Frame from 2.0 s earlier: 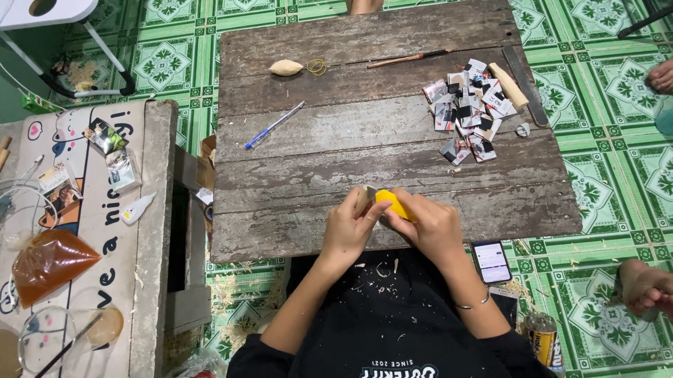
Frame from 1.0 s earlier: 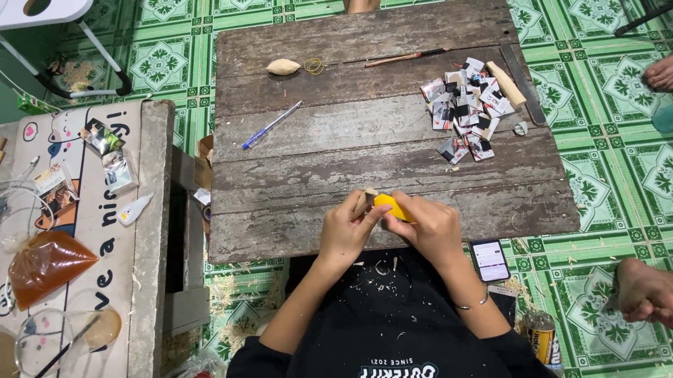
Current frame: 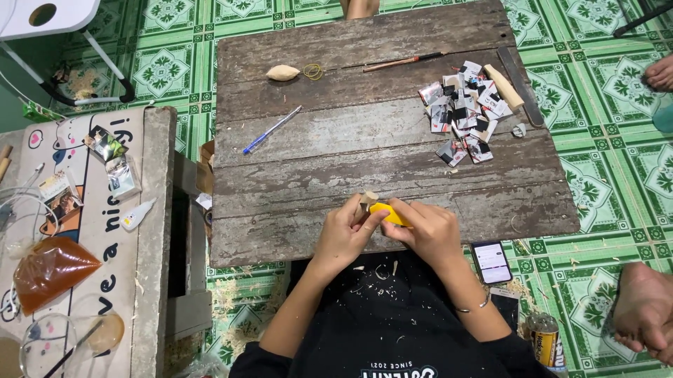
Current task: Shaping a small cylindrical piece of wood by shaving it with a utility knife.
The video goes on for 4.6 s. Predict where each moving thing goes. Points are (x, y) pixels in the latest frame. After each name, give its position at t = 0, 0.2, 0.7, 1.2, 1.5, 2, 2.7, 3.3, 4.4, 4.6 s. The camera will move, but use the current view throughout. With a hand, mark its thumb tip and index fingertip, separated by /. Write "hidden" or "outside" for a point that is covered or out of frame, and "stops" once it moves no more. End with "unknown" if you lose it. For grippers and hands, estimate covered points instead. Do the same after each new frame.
left hand: (390, 215)/(367, 226) (392, 212)/(363, 227) (389, 213)/(359, 228) (385, 222)/(376, 214) (386, 220)/(374, 218) (384, 217)/(379, 209) (368, 211)/(367, 203) (363, 222)/(369, 190) (375, 217)/(374, 183) (378, 217)/(380, 187)

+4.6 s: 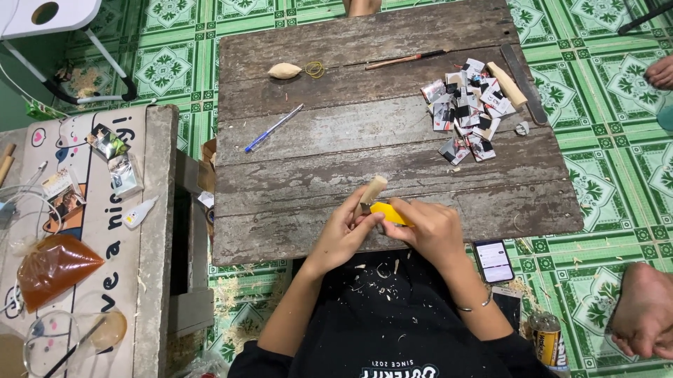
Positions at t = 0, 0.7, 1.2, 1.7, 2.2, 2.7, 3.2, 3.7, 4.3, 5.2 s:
small cylindrical wood piece: (370, 194) (373, 196) (373, 196) (370, 200) (370, 203) (364, 207) (361, 207) (366, 208) stops
left hand: (380, 216)/(382, 185) (381, 218)/(381, 186) (388, 213)/(383, 187) (392, 209)/(382, 192) (389, 211)/(380, 191) (387, 217)/(378, 216) (392, 220)/(372, 221) (391, 215)/(371, 227) stops

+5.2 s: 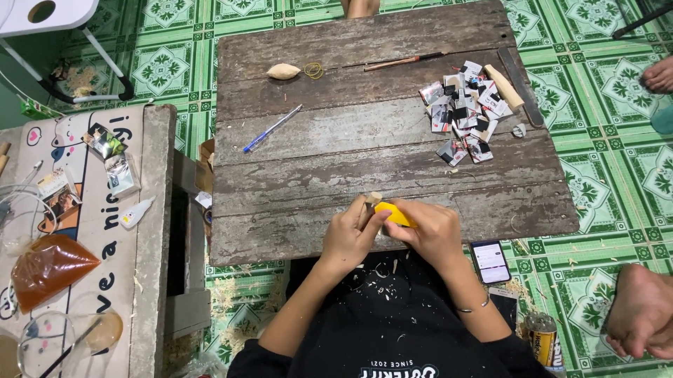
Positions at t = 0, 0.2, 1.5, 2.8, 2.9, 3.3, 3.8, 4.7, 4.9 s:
small cylindrical wood piece: (367, 207) (368, 208) (366, 205) (359, 197) (352, 194) (344, 196) (348, 201) stops
yellow utility knife: (394, 214) (396, 213) (395, 211) (397, 202) (393, 198) (399, 190) (420, 189) stops
left hand: (391, 213)/(370, 224) (391, 211)/(370, 223) (388, 210)/(377, 216) (357, 199)/(372, 183) (350, 197)/(363, 176) (343, 207)/(347, 177) (347, 210)/(351, 183) stops
right hand: (383, 221)/(393, 202) (385, 218)/(395, 202) (384, 215)/(396, 201) (389, 208)/(399, 191) (388, 203)/(398, 191) (401, 181)/(410, 156) (562, 271)/(575, 268) (472, 268)/(504, 252) (473, 267)/(500, 254)

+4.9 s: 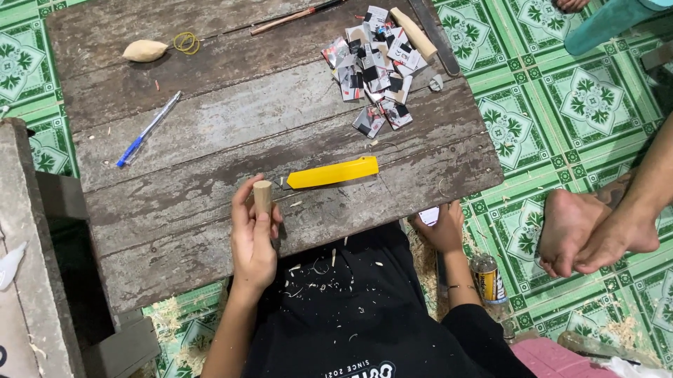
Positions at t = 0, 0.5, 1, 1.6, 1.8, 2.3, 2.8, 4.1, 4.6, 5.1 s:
small cylindrical wood piece: (263, 202) (268, 200) (268, 189) (271, 189) (272, 187) (275, 191) (271, 192) (265, 195) stops
left hand: (261, 213)/(261, 177) (265, 211)/(265, 175) (268, 204)/(266, 167) (272, 201)/(271, 165) (272, 200)/(270, 164) (274, 203)/(271, 167) (271, 203)/(270, 168) (267, 207)/(262, 171) stops
right hand: (415, 219)/(436, 201) (411, 219)/(429, 200) (408, 205)/(427, 184) (406, 198)/(430, 178) (405, 197)/(426, 184) (406, 187)/(427, 173) (411, 190)/(432, 180) (446, 186)/(443, 185) (442, 186)/(437, 188) (439, 185)/(437, 188)

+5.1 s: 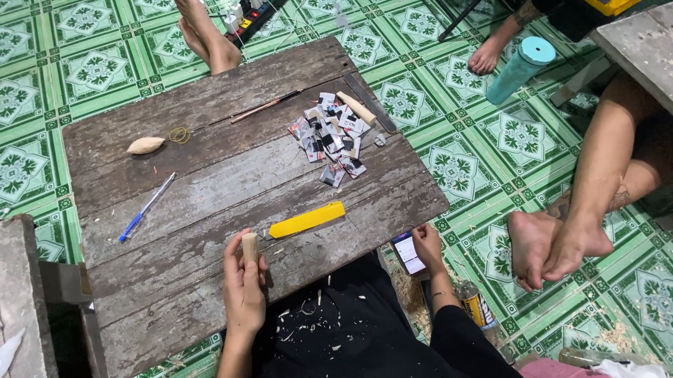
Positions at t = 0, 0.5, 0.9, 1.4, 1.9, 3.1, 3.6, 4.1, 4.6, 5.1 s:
small cylindrical wood piece: (250, 251) (263, 252) stops
left hand: (251, 262)/(247, 231) (265, 256)/(276, 254) (266, 255)/(278, 256) (268, 255)/(279, 259) (271, 251)/(285, 258) (269, 256)/(278, 254) stops
right hand: (414, 231)/(413, 233) (413, 230)/(413, 231) (412, 229)/(414, 229) (415, 238)/(421, 239) (413, 240)/(419, 241) (394, 241)/(417, 232) (387, 241)/(414, 231) stops

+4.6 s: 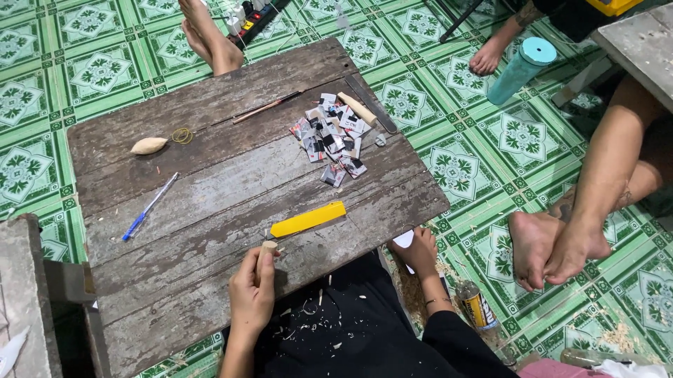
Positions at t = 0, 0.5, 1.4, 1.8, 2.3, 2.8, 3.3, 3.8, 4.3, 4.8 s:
small cylindrical wood piece: (267, 252) (269, 252) (269, 250) (256, 247) (250, 243) (270, 245) stops
yellow utility knife: (307, 219) (307, 219) (307, 219) (310, 219) (310, 211) (304, 244) stops
left hand: (270, 257)/(277, 255) (271, 256)/(279, 255) (272, 255)/(281, 251) (259, 256)/(266, 233) (252, 254)/(262, 232) (290, 262)/(279, 228) stops
right hand: (388, 243)/(415, 230) (387, 246)/(414, 234) (464, 184)/(464, 187) (301, 249)/(297, 220) (321, 226)/(310, 202) (310, 252)/(298, 233) stops

